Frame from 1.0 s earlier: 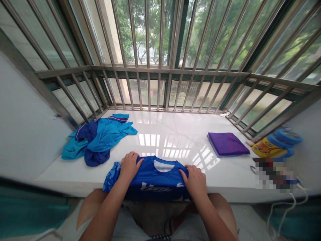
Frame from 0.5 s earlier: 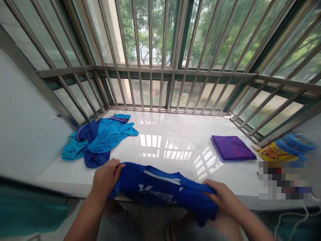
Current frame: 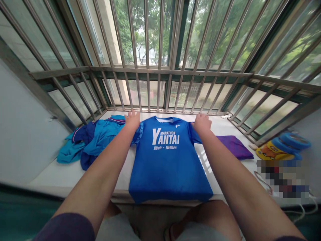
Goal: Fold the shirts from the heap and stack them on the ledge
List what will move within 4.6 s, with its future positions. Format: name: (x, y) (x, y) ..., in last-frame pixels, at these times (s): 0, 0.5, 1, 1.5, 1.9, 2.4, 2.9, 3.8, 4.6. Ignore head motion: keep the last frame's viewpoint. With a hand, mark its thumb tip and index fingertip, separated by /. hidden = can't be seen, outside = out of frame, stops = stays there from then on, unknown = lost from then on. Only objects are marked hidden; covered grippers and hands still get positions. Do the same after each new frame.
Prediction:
blue Yantai marathon T-shirt: (167, 157) (166, 166) (163, 165) (168, 165) (166, 164) (167, 165) (160, 164) (160, 167) (155, 164)
left hand: (143, 119)/(140, 113) (148, 147)/(143, 140) (150, 141)/(149, 137) (179, 140)/(179, 134) (176, 139)/(178, 135) (173, 139)/(175, 134) (131, 139)/(126, 139) (145, 155)/(147, 149) (133, 156)/(139, 151)
right hand: (190, 121)/(195, 118) (173, 155)/(178, 147) (196, 143)/(199, 144) (197, 141)/(200, 140) (181, 155)/(176, 151) (179, 158)/(180, 148) (176, 155)/(176, 152) (157, 147)/(161, 143) (145, 132)/(147, 131)

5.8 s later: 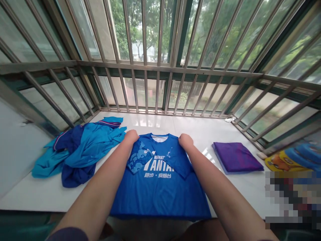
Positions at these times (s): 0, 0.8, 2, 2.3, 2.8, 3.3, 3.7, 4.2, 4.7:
blue Yantai marathon T-shirt: (159, 175) (160, 183) (158, 181) (159, 181) (158, 181) (159, 181) (158, 180) (159, 181) (162, 171)
left hand: (140, 136)/(138, 136) (133, 154)/(133, 152) (124, 167)/(130, 165) (131, 161)/(129, 157) (132, 162)/(134, 157) (131, 153)/(131, 148) (128, 149)/(125, 147) (129, 150)/(129, 149) (127, 147)/(126, 147)
right hand: (179, 138)/(180, 138) (189, 161)/(187, 159) (192, 170)/(186, 167) (186, 163)/(188, 161) (183, 166)/(183, 157) (186, 151)/(186, 147) (188, 152)/(190, 150) (186, 150)/(184, 147) (197, 147)/(194, 146)

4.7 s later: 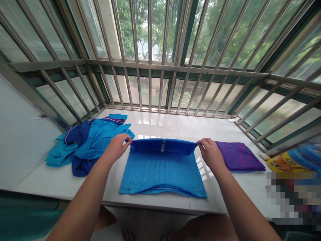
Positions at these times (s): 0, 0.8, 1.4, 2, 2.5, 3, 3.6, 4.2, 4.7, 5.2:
blue Yantai marathon T-shirt: (163, 166) (163, 172) (164, 164) (163, 173) (166, 171) (165, 170) (165, 178) (165, 173) (178, 172) (162, 171)
left hand: (131, 142)/(130, 143) (137, 153)/(137, 147) (132, 155)/(132, 155) (137, 163)/(137, 159) (126, 176)/(131, 176) (137, 164)/(136, 161) (129, 189)/(129, 183) (130, 168)/(127, 163) (140, 166)/(137, 160) (142, 166)/(145, 166)
right hand: (198, 145)/(195, 144) (187, 159)/(189, 150) (196, 161)/(191, 160) (189, 170)/(188, 164) (205, 185)/(198, 182) (194, 172)/(194, 169) (209, 204)/(205, 202) (202, 179)/(205, 184) (214, 171)/(216, 173) (145, 175)/(142, 174)

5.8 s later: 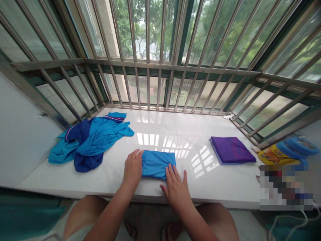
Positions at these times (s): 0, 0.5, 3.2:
left hand: (141, 159)/(145, 153) (140, 152)/(141, 146) (103, 139)/(95, 137)
right hand: (162, 183)/(163, 167) (147, 189)/(152, 166) unknown

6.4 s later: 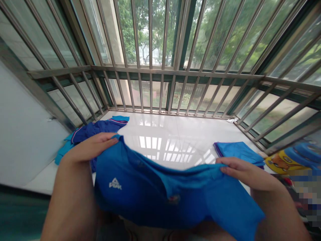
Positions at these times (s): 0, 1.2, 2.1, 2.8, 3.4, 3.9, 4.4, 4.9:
turquoise Peak T-shirt: (163, 197) (163, 174) (154, 172) (153, 172) (159, 175) (161, 173) stops
left hand: (120, 138)/(120, 144) (141, 158)/(136, 149) (180, 148)/(185, 147) (187, 152)/(192, 148) (116, 158)/(109, 161) (130, 156)/(131, 157) (137, 176)/(136, 163) (122, 168)/(126, 161)
right hand: (222, 159)/(224, 158) (208, 161)/(216, 163) (184, 178)/(178, 168) (186, 185)/(186, 171) (145, 161)/(147, 150) (138, 156)/(142, 145) (148, 153)/(143, 153) (147, 151)/(148, 150)

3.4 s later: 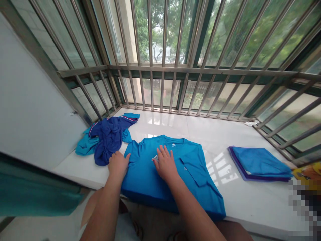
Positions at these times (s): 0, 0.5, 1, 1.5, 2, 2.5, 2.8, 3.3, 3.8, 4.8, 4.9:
left hand: (128, 153)/(121, 155) (140, 152)/(141, 154) (146, 172)/(145, 160) (132, 163)/(136, 157) (134, 164)/(138, 161) (134, 166)/(138, 163) (132, 166)/(138, 160) (133, 169)/(139, 167) (138, 154)/(143, 151) (127, 175)/(132, 171) (127, 175)/(132, 173)
right hand: (154, 159)/(157, 148) (148, 153)/(152, 143) (158, 151)/(153, 150) (157, 149)/(157, 148) (158, 149)/(159, 148) (150, 146)/(154, 147) (147, 141)/(149, 141) (151, 137)/(150, 134) (143, 171)/(142, 171) (148, 162)/(151, 158) (151, 159)/(153, 158)

